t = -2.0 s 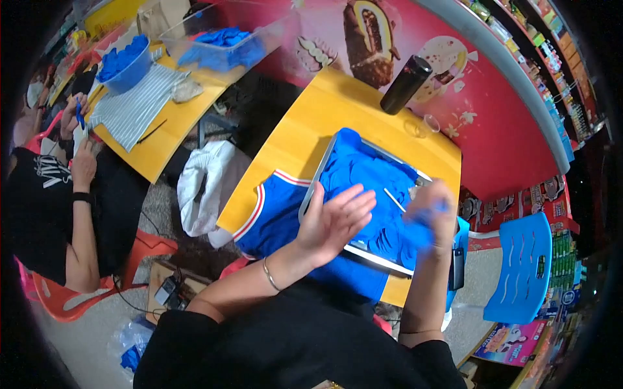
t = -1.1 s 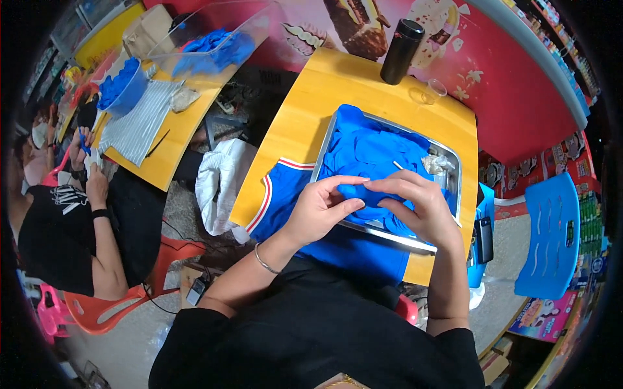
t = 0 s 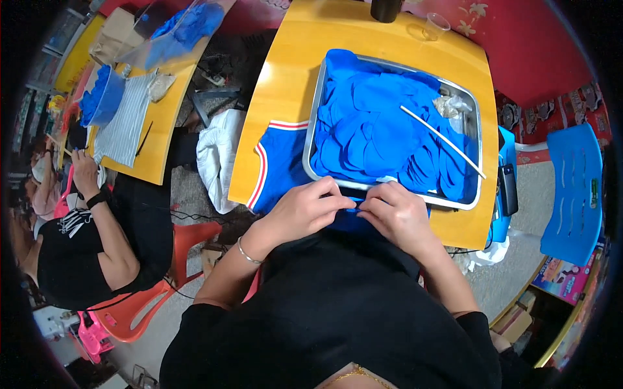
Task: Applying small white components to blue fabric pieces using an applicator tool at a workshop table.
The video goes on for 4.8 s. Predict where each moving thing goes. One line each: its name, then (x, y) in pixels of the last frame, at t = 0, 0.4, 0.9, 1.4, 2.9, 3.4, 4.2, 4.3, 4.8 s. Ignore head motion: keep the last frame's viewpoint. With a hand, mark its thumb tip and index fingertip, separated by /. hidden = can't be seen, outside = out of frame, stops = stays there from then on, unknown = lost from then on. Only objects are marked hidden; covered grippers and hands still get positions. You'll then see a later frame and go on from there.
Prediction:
blue fabric piece: (354, 204) (348, 213) (349, 215) (357, 232) (492, 268) (475, 231) hidden hidden hidden
left hand: (337, 208)/(352, 203) (340, 215)/(341, 209) (343, 210)/(342, 207) (354, 221)/(353, 212) (442, 247)/(446, 243) (451, 234)/(446, 229) (454, 246)/(458, 235) (450, 256)/(461, 242) unknown
right hand: (367, 213)/(372, 207) (360, 221)/(366, 215) (362, 213)/(364, 205) (354, 234)/(371, 221) (498, 264)/(496, 267) (482, 228)/(479, 233) (499, 273)/(497, 268) (512, 278)/(511, 273) (533, 226)/(524, 234)

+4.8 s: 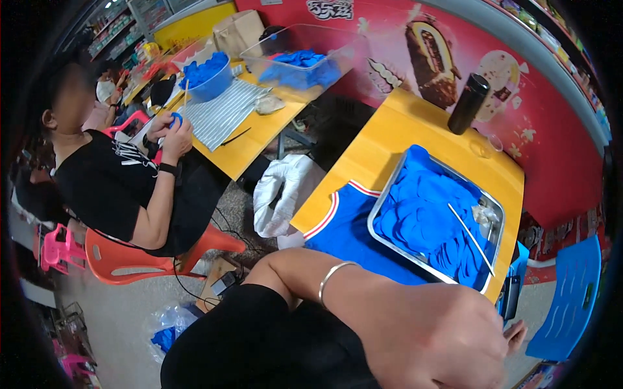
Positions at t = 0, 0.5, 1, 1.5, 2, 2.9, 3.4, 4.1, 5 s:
blue fabric piece: hidden hidden hidden hidden (410, 203) (418, 251) (421, 240) (420, 225) (414, 251)
left hand: outside outside outside (412, 216)/(414, 206) (412, 196)/(407, 192) (425, 233)/(423, 228) (415, 223)/(407, 214) (428, 240)/(425, 228) (424, 236)/(410, 234)
right hand: (523, 324)/(514, 331) (507, 291)/(502, 299) (498, 288)/(496, 296) (483, 249)/(488, 244) (480, 247)/(482, 239) (431, 242)/(432, 237) (432, 237)/(435, 238) (427, 237)/(435, 228) (427, 237)/(432, 230)

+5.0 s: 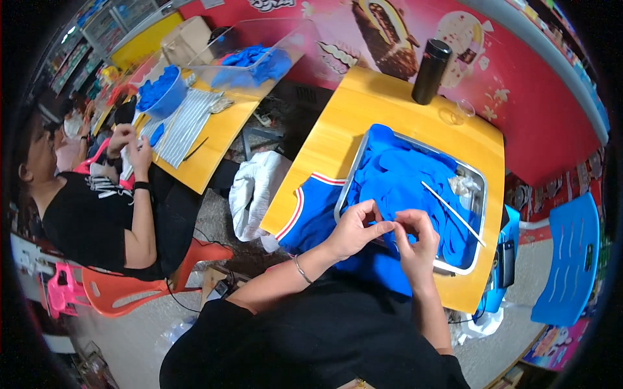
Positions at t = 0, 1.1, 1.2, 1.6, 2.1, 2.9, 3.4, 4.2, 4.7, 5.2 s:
blue fabric piece: (387, 238) (390, 217) (390, 216) (389, 207) (401, 202) (404, 197) (404, 208) (387, 207) stops
left hand: (396, 221)/(381, 221) (388, 212)/(384, 204) (391, 213)/(387, 206) (392, 201)/(387, 195) (395, 194)/(391, 190) (405, 190)/(405, 187) (397, 203)/(391, 196) (386, 209)/(388, 202) (380, 208)/(385, 202) (387, 211)/(376, 215)
right hand: (399, 222)/(403, 214) (405, 210)/(404, 198) (404, 206)/(402, 195) (402, 202)/(402, 198) (410, 197)/(410, 194) (418, 194)/(416, 187) (404, 206)/(419, 204) (401, 198)/(401, 196) (399, 202)/(402, 200) (396, 203)/(398, 199)

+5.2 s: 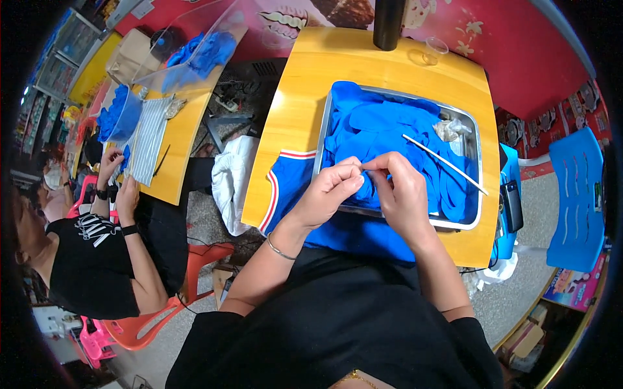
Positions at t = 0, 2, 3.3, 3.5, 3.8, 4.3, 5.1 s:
blue fabric piece: (365, 180) (361, 168) (359, 173) (363, 169) (358, 167) (370, 168) (369, 171)
left hand: (367, 181)/(355, 188) (363, 172)/(362, 164) (364, 178)/(362, 168) (362, 170)/(363, 165) (364, 172)/(362, 163) (366, 179)/(359, 164) (359, 166)/(354, 158)
right hand: (376, 169)/(377, 165) (377, 164)/(379, 159) (375, 178)/(376, 168) (368, 180)/(375, 171) (370, 169)/(374, 168) (374, 173)/(382, 168) (363, 177)/(370, 168)

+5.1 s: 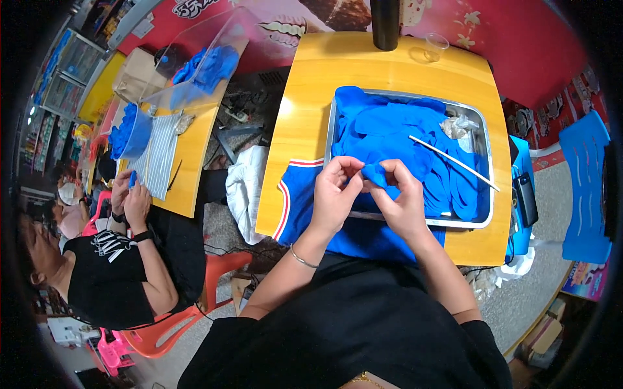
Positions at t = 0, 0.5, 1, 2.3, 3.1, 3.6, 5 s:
blue fabric piece: (376, 176) (371, 182) (376, 161) (374, 173) (375, 178) (385, 178) (384, 174)
left hand: (366, 172)/(361, 164) (370, 177)/(360, 169) (374, 171)/(370, 166) (370, 170)/(377, 166) (367, 173)/(375, 171) (384, 188)/(388, 179) (344, 167)/(359, 153)
right hand: (370, 182)/(376, 173) (370, 186)/(381, 175) (387, 164)/(395, 153) (384, 156)/(385, 154) (388, 188)/(397, 178) (389, 167)/(390, 166) (417, 154)/(419, 153)

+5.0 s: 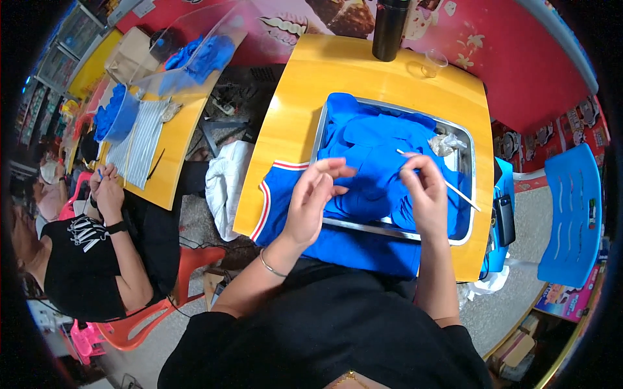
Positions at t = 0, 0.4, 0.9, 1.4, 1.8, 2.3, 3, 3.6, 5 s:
blue fabric piece: (370, 185) (356, 207) (335, 181) (339, 185) (346, 193) (347, 196) (349, 203) (352, 205) (352, 220)
thin white applicator stick: (443, 180) (443, 180) (434, 177) (410, 216) (411, 218) (412, 222) (414, 221) (412, 218) (379, 226)
left hand: (332, 175)/(347, 162) (362, 192)/(370, 185) (331, 162)/(336, 156) (333, 166)/(323, 139) (352, 171)/(363, 161) (353, 165)/(372, 170) (358, 163)/(374, 162) (358, 167)/(377, 165) (366, 215)/(371, 197)
right hand: (406, 169)/(408, 168) (399, 183)/(403, 169) (433, 182)/(430, 168) (399, 207)/(392, 187) (392, 210)/(383, 193) (388, 211)/(379, 195) (392, 214)/(379, 204) (397, 209)/(391, 197) (379, 227)/(374, 217)

